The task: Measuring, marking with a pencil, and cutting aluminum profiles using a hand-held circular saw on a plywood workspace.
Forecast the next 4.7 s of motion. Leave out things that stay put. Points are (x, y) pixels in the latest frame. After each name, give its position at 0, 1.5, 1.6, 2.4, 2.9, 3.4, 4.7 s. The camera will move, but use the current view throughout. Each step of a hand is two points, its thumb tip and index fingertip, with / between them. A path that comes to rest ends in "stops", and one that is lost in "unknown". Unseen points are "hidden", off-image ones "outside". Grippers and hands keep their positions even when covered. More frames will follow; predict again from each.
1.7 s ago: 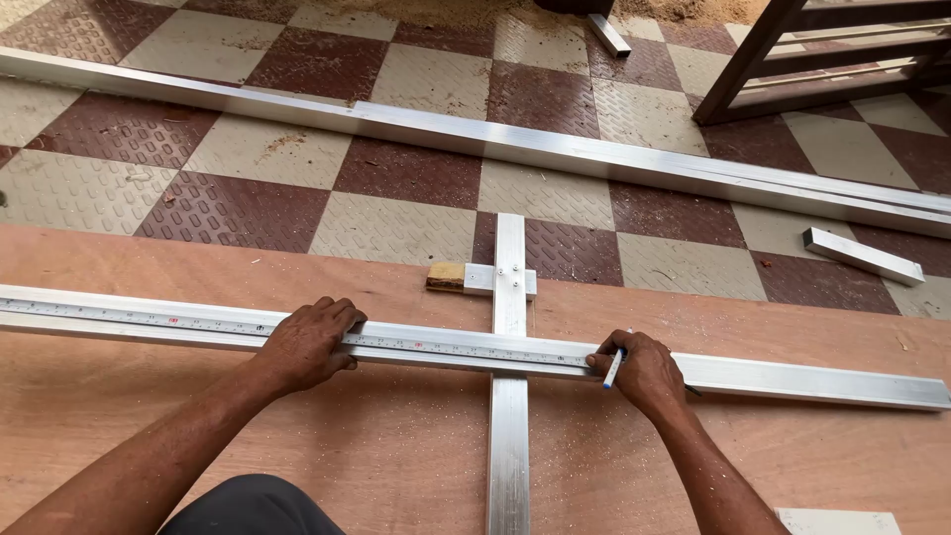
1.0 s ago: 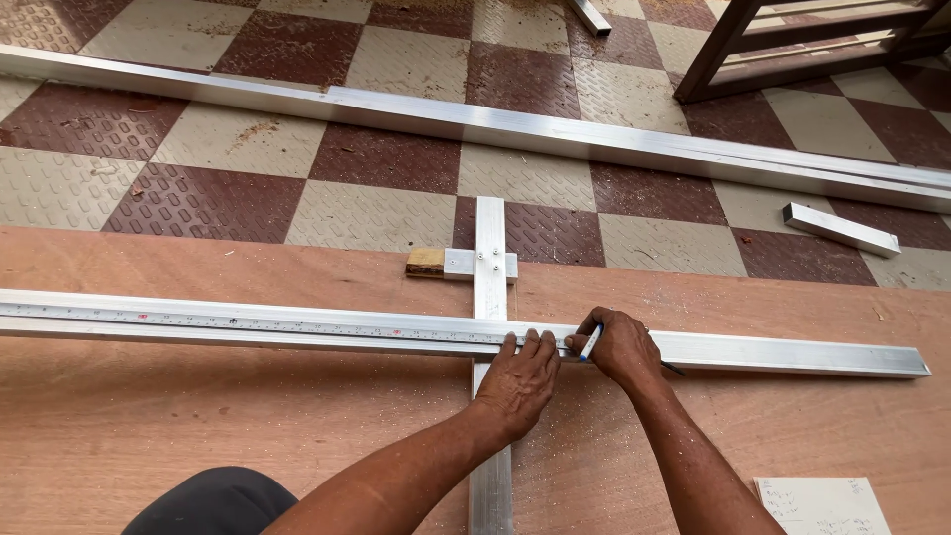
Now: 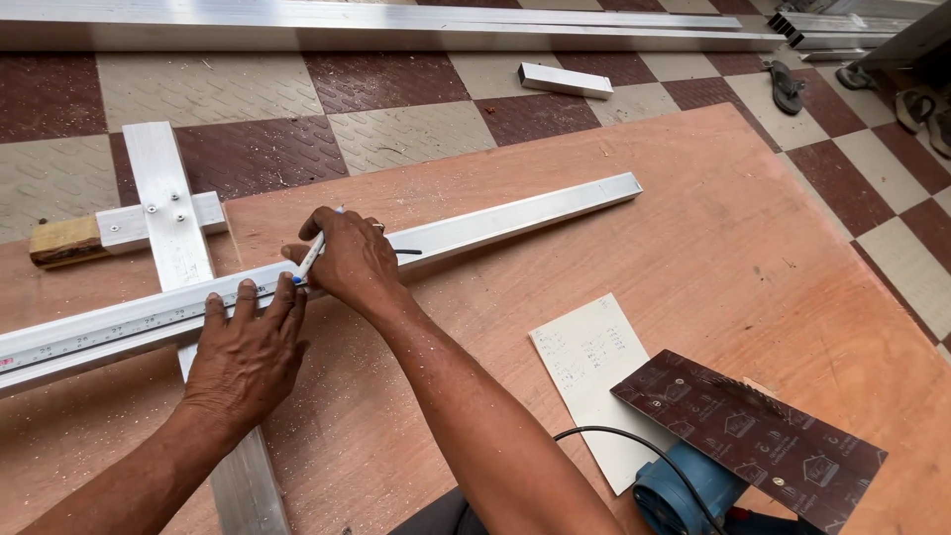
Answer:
orange tape measure: (305, 273) (347, 266) stops
blue and white pen: (312, 256) (258, 274) stops
left hand: (302, 345)/(296, 290) (332, 353)/(311, 294) (333, 353)/(312, 294) (332, 347)/(310, 293) (326, 342)/(312, 294) stops
right hand: (285, 257)/(312, 239) (216, 294)/(223, 293) (215, 292)/(227, 290) stops

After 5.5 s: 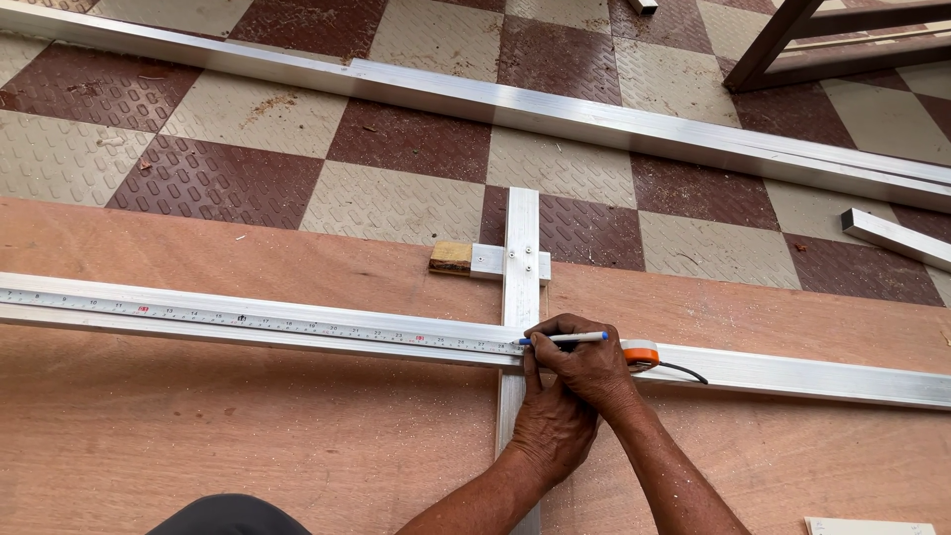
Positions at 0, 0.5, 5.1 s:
left hand: (591, 410)/(600, 368) (590, 411)/(598, 369) outside

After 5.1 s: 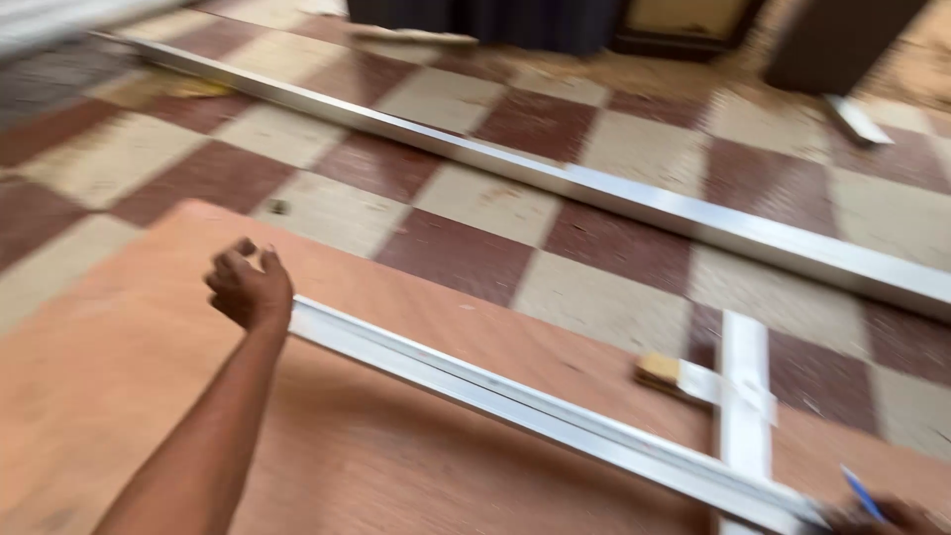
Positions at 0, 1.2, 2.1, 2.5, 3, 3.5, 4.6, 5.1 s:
orange tape measure: hidden (861, 533) outside (877, 527) outside (900, 530) stops
blue and white pen: hidden (874, 530) (888, 528) (923, 519) (848, 480) (814, 478) stops
left hand: (275, 252)/(259, 250) outside outside outside/(834, 534) outside/(834, 533) outside/(847, 529) outside/(836, 534) outside/(838, 534)

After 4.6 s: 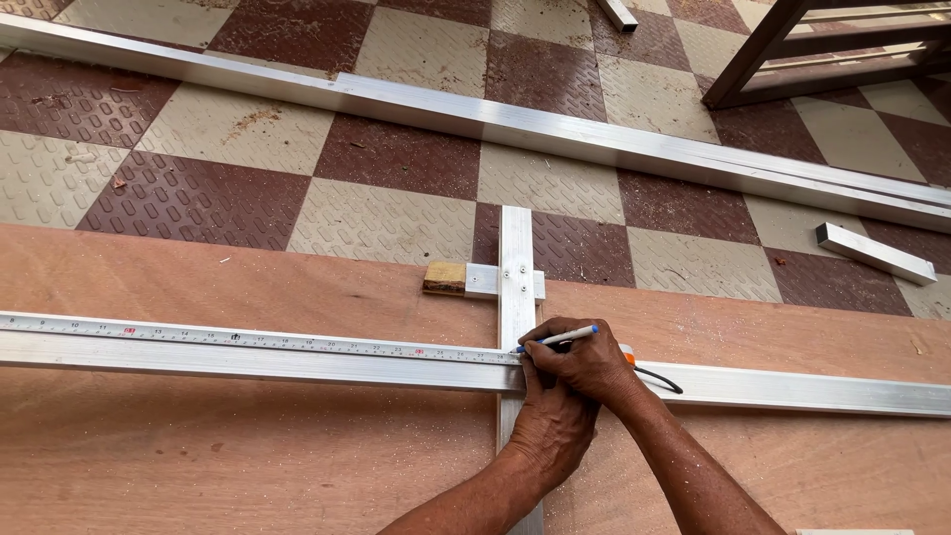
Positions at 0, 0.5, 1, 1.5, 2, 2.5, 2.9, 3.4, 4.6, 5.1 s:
orange tape measure: (627, 357) (625, 356) (626, 354) (625, 356) (597, 363) (560, 354) (589, 324) (561, 368) (622, 484) (622, 484)
blue and white pen: (562, 337) (560, 336) (561, 335) (563, 336) (608, 360) (564, 354) (597, 328) (593, 380) (581, 363) (618, 364)
long rectangular aluminum profile: (462, 370) (462, 370) (462, 370) (462, 370) (462, 370) (462, 370) (462, 370) (462, 370) (464, 356) (493, 357)
left hand: (581, 416)/(588, 373) (580, 416)/(590, 373) (586, 418)/(590, 372) (582, 420)/(585, 374) (589, 431)/(582, 376) (463, 370)/(455, 304) (184, 238)/(159, 230) (517, 371)/(503, 360) (358, 390)/(361, 334) (316, 350)/(307, 325)
right hand: (528, 349)/(531, 344) (528, 349)/(531, 344) (528, 348)/(531, 342) (528, 347)/(531, 343) (588, 367)/(575, 351) (564, 364)/(538, 355) (575, 334)/(559, 325) (560, 391)/(560, 369) (557, 400)/(561, 342) (596, 400)/(596, 346)

